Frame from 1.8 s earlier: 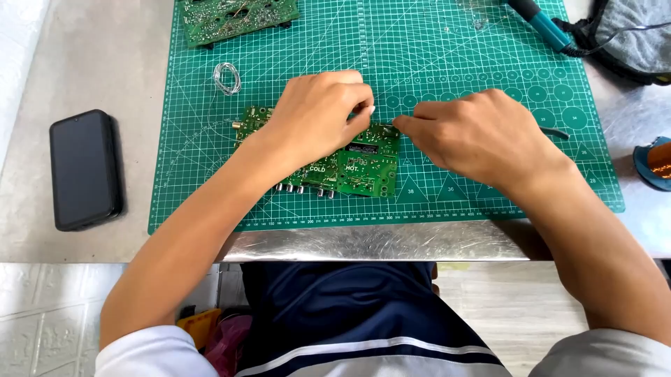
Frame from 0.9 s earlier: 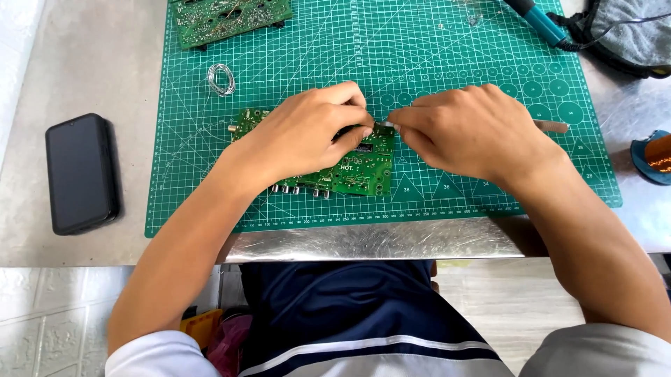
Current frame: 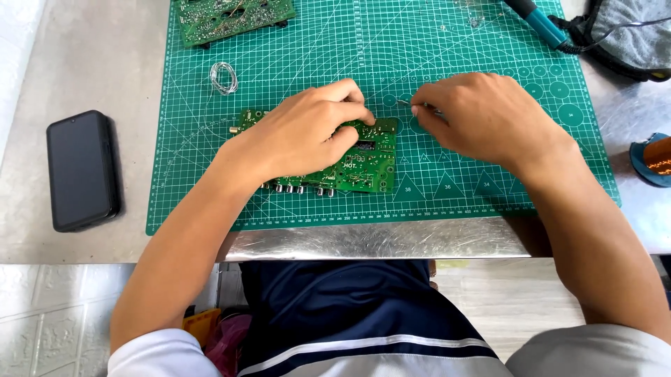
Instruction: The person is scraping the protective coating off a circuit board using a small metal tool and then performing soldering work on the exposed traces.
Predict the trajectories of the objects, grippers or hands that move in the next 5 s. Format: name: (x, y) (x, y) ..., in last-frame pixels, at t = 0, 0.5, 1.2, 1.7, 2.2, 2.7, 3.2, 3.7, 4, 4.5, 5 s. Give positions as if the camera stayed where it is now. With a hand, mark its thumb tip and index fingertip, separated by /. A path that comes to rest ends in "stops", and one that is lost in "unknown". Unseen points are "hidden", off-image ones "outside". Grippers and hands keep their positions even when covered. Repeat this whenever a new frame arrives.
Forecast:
left hand: (349, 124)/(368, 123) (360, 134)/(366, 129) (332, 118)/(371, 124) (334, 117)/(368, 121) (339, 118)/(370, 120) (341, 120)/(369, 120) (344, 119)/(370, 120) (360, 113)/(363, 119) (369, 120)/(372, 127) (372, 125)/(372, 131) (374, 134)/(367, 140)
right hand: (419, 110)/(422, 114) (367, 135)/(373, 125) (371, 120)/(384, 123) (385, 117)/(390, 115) (387, 113)/(391, 109) (387, 112)/(391, 108) (386, 111)/(390, 108) (384, 109)/(391, 107) (386, 111)/(392, 107) (381, 104)/(389, 100) (375, 109)/(386, 109)

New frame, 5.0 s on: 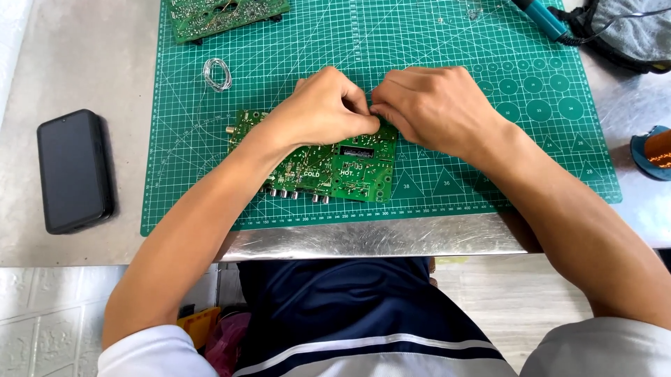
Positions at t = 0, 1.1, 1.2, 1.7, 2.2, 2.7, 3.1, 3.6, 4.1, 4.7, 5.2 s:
left hand: (373, 130)/(366, 136) (377, 112)/(371, 115) (375, 109)/(369, 114) (364, 112)/(348, 121) (352, 113)/(346, 122) (343, 113)/(340, 117) (343, 111)/(329, 110) (317, 116)/(320, 118) (334, 119)/(339, 122) (332, 119)/(347, 116) (332, 119)/(350, 112)
right hand: (374, 104)/(384, 104) (397, 116)/(397, 120) (404, 125)/(399, 124) (378, 205)/(350, 98) (368, 200)/(345, 96) (365, 197)/(346, 105) (368, 199)/(343, 107) (371, 200)/(345, 105) (367, 201)/(342, 107) (366, 201)/(344, 99) (369, 201)/(346, 95)

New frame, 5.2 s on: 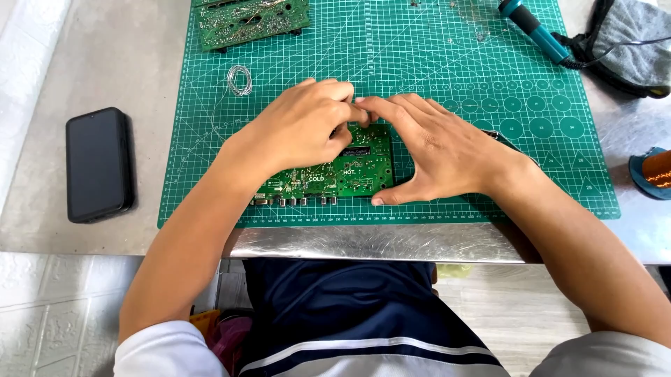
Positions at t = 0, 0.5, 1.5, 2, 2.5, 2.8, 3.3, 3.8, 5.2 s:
metal scraping tool: (493, 135) (493, 135) (493, 135) (448, 102) (435, 97) (435, 91) (441, 101) (443, 109) (446, 115)
left hand: (344, 126)/(361, 121) (349, 131)/(356, 126) (341, 129)/(343, 132) (338, 129)/(345, 135) (354, 138)/(360, 143) (354, 136)/(358, 140) (351, 134)/(357, 139) (353, 138)/(362, 138) (355, 135)/(358, 141)
right hand: (376, 203)/(360, 104) (376, 206)/(359, 104) (455, 125)/(462, 98) (414, 112)/(412, 111) (388, 135)/(409, 130) (382, 133)/(411, 131) (390, 126)/(419, 121) (394, 129)/(393, 123) (393, 131)/(391, 125)

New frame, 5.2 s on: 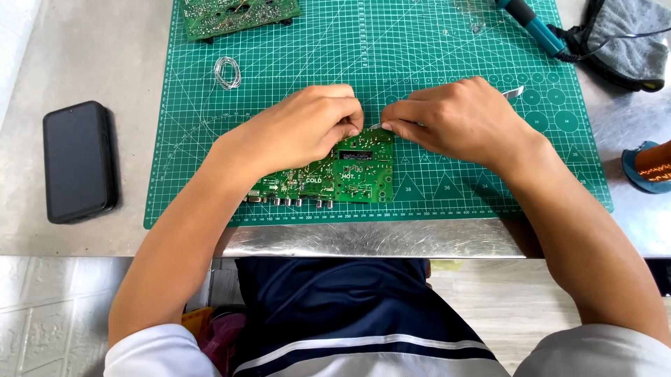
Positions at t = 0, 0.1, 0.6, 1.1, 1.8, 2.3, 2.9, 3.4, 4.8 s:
left hand: (350, 129)/(353, 136) (354, 129)/(355, 136) (356, 139)/(361, 142) (358, 133)/(363, 137) (356, 136)/(355, 145) (365, 130)/(359, 141) (367, 122)/(367, 129) (370, 121)/(363, 130) (348, 132)/(336, 137)

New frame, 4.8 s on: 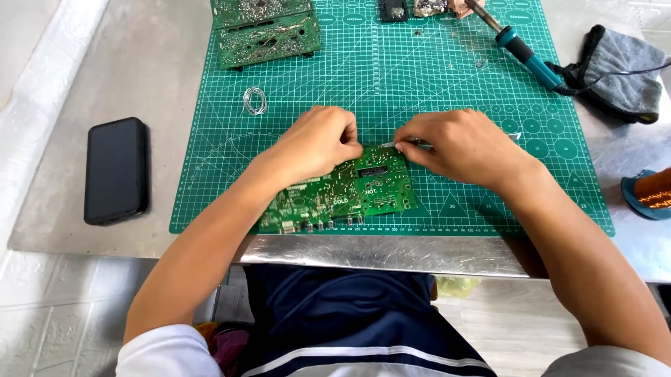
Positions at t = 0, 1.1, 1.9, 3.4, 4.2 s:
green circuit board marked COLD/HOT: (333, 190) (330, 189) (326, 191) (338, 203) (338, 203)
metal scraping tool: (447, 141) (445, 144) (446, 153) (468, 158) (468, 158)
coil of solder wire: (255, 101) (255, 101) (255, 101) (236, 73) (324, 60)
left hand: (359, 151)/(349, 156) (373, 149)/(364, 158) (374, 159)/(353, 165) (200, 26)/(235, 92) (319, 14)/(317, 39)
right hand: (397, 144)/(400, 145) (400, 144)/(396, 148) (402, 155)/(403, 154) (377, 200)/(356, 169) (413, 175)/(392, 159)

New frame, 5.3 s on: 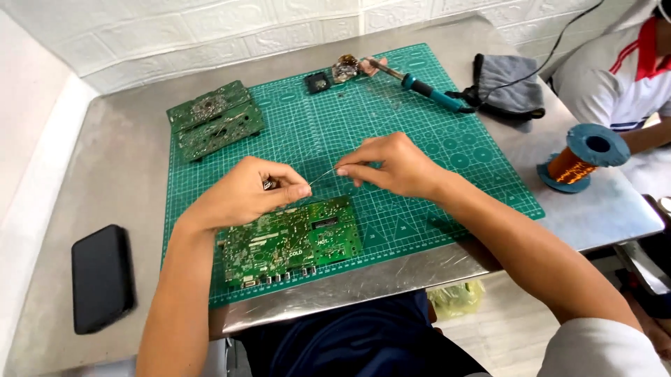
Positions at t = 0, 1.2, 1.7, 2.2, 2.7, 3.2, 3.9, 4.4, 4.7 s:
coil of solder wire: (270, 183) (236, 178) (216, 173) (220, 182) (237, 183) stops
teal soldering iron: (413, 84) (413, 84) (413, 67) (373, 140) stops
left hand: (305, 189)/(308, 200) (271, 175)/(278, 175) (252, 164)/(258, 165) (260, 179)/(265, 182) (271, 181)/(275, 184) stops
right hand: (344, 169)/(335, 169) (418, 82)/(423, 54) (435, 76)/(428, 60) (390, 131)/(380, 133) stops

